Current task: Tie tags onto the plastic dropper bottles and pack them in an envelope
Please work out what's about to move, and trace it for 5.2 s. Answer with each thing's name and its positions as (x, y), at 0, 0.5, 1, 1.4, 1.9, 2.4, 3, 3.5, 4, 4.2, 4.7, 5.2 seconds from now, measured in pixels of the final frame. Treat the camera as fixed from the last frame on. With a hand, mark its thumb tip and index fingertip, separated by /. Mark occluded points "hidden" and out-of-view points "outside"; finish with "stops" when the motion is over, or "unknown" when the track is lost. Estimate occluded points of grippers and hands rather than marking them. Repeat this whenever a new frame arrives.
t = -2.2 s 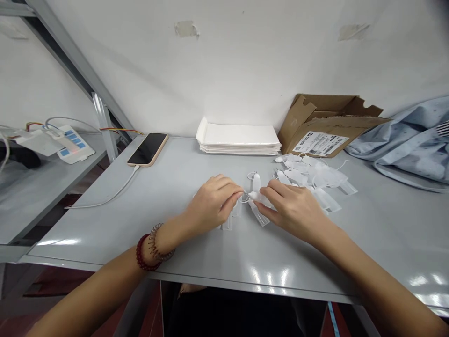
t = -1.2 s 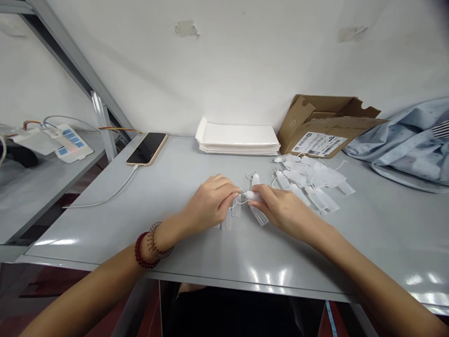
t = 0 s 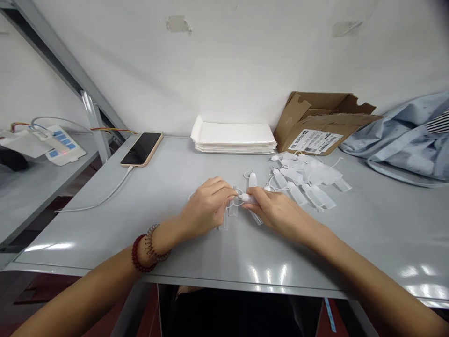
translucent dropper bottle with white tag: (250, 198) (252, 185) (246, 186) (245, 191) stops
translucent dropper bottle with white tag: hidden hidden hidden (283, 178) (278, 178) (268, 170) (264, 178) (246, 189) (249, 192) (250, 193) (249, 195) (249, 197)
left hand: (233, 196)/(238, 199) (227, 183)/(236, 181) (231, 188)/(239, 184) (230, 188)/(239, 186) (231, 189)/(240, 189) (234, 192)/(241, 183) (236, 189)/(238, 192) (230, 181)/(233, 182) (235, 185)/(238, 186) (234, 186)/(238, 187) (235, 188)/(239, 191) (235, 191)/(241, 195)
right hand: (245, 205)/(249, 198) (252, 192)/(247, 182) (248, 193)/(250, 163) (281, 174)/(279, 171) (276, 182)/(278, 175) (269, 171)/(271, 167) (260, 184)/(260, 183) (252, 198)/(248, 190) (251, 202)/(246, 193) (251, 202)/(245, 195) (251, 203)/(245, 198) (248, 204)/(244, 200)

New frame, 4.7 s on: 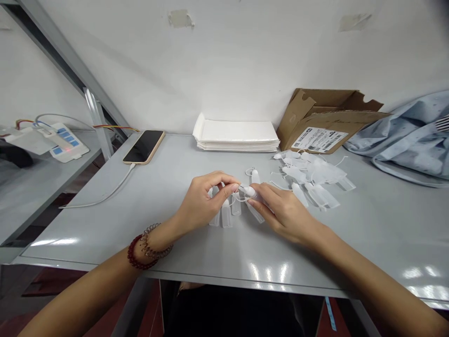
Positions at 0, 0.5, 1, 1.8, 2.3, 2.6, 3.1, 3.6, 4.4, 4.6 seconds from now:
translucent dropper bottle with white tag: (252, 193) (252, 195) (251, 197) (236, 186) (228, 184) (228, 184) (228, 184) hidden hidden hidden
translucent dropper bottle with white tag: (300, 195) (300, 195) (300, 195) (300, 195) (300, 195) (300, 195) (292, 186) (277, 174) (264, 188) (261, 187)
left hand: (237, 186)/(242, 189) (238, 189)/(243, 193) (238, 193)/(243, 197) (223, 173)/(226, 177) (210, 172)/(212, 171) (210, 172)/(212, 172) (218, 176)/(219, 174) (234, 181)/(235, 170) (234, 179)/(235, 183) (234, 179)/(234, 184)
right hand: (253, 201)/(247, 196) (251, 203)/(246, 198) (250, 203)/(248, 200) (247, 199)/(243, 188) (291, 173)/(295, 180) (298, 185)/(309, 196) (286, 189)/(288, 180) (273, 178)/(275, 177) (259, 193)/(258, 187) (257, 194)/(257, 188)

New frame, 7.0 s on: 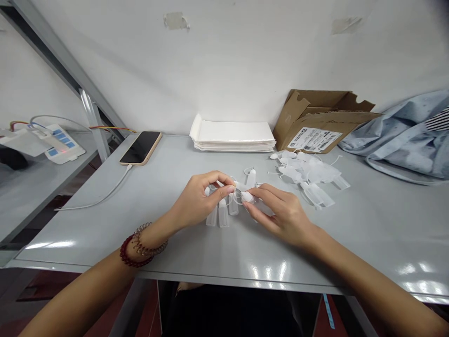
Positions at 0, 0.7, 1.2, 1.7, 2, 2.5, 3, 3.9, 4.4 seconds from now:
translucent dropper bottle with white tag: (251, 198) (251, 200) (251, 203) (251, 204) (251, 204) (233, 186) (217, 184) (219, 188) (219, 188)
translucent dropper bottle with white tag: hidden hidden hidden hidden hidden hidden (287, 173) (283, 174) (265, 183)
left hand: (233, 186)/(234, 190) (235, 188)/(236, 193) (237, 194)/(237, 198) (238, 197)/(238, 202) (236, 197)/(238, 202) (218, 174)/(217, 179) (204, 175)/(204, 180) (209, 174)/(209, 163) (225, 176)/(228, 168)
right hand: (251, 204)/(247, 197) (249, 204)/(246, 200) (249, 206)/(245, 205) (249, 207)/(246, 207) (248, 207)/(245, 206) (266, 178)/(263, 175) (286, 164)/(284, 166) (281, 177)/(285, 172) (271, 181)/(263, 174)

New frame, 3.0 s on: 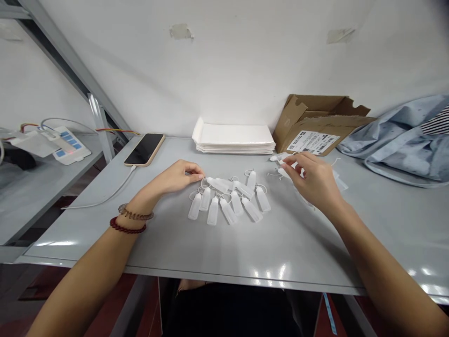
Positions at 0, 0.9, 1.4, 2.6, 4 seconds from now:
translucent dropper bottle with white tag: (286, 174) (282, 176) (264, 183) (257, 201) (256, 200)
left hand: (206, 176)/(205, 181) (211, 175)/(211, 164) (226, 177)/(229, 169) (236, 187)/(232, 189) (233, 188)/(238, 187)
right hand: (285, 166)/(283, 167) (280, 179)/(284, 174) (270, 182)/(263, 175) (259, 197)/(250, 198) (256, 193)/(252, 198)

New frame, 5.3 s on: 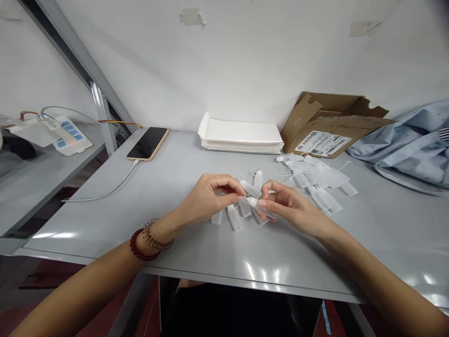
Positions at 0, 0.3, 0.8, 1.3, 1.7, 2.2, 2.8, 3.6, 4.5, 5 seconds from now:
translucent dropper bottle with white tag: (262, 207) (262, 208) (259, 195) (228, 192) (221, 192) (221, 192) hidden hidden hidden hidden
translucent dropper bottle with white tag: hidden hidden hidden hidden (301, 178) (294, 175) (269, 176) (264, 185) (264, 185) (261, 189)
left hand: (243, 197)/(245, 199) (244, 198)/(246, 198) (240, 186)/(240, 184) (218, 180)/(220, 181) (210, 170)/(212, 173) (212, 167)/(216, 168) (247, 195)/(248, 187) (237, 184)/(243, 187) (238, 185)/(245, 187) (238, 190)/(244, 190)
right hand: (260, 202)/(266, 203) (259, 203)/(267, 202) (269, 180)/(272, 187) (299, 175)/(305, 175) (298, 180)/(301, 175) (296, 178)/(295, 172) (272, 184)/(275, 177) (270, 189)/(271, 182) (273, 189)/(268, 184) (273, 191)/(264, 189)

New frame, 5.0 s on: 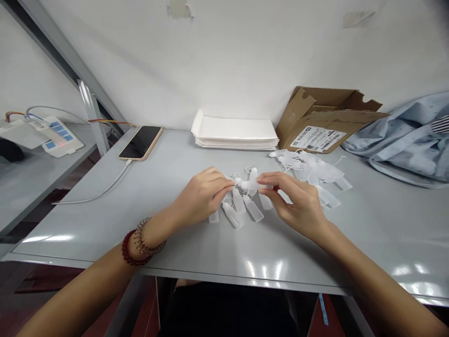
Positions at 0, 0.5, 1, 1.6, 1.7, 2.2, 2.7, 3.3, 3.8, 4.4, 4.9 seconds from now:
translucent dropper bottle with white tag: (255, 186) (253, 188) (252, 189) (256, 185) (255, 185) (253, 188) (250, 185) (229, 183) (231, 188) (231, 188) hidden
translucent dropper bottle with white tag: hidden hidden hidden hidden hidden hidden (316, 197) (316, 197) (316, 195) (300, 194) (273, 177)
left hand: (232, 187)/(238, 188) (233, 190)/(237, 193) (232, 191)/(235, 195) (233, 187)/(235, 184) (232, 186)/(233, 188) (231, 187)/(233, 192) (224, 179)/(227, 184) (210, 171)/(215, 173) (213, 171)/(218, 168) (217, 173)/(222, 170) (244, 198)/(248, 193)
right hand: (266, 187)/(258, 186) (265, 189)/(257, 187) (262, 190)/(255, 188) (267, 186)/(258, 183) (266, 186)/(258, 183) (263, 190)/(257, 185) (259, 191)/(252, 182) (293, 177)/(296, 180) (314, 191)/(325, 197) (297, 196)/(304, 199) (265, 185)/(274, 187)

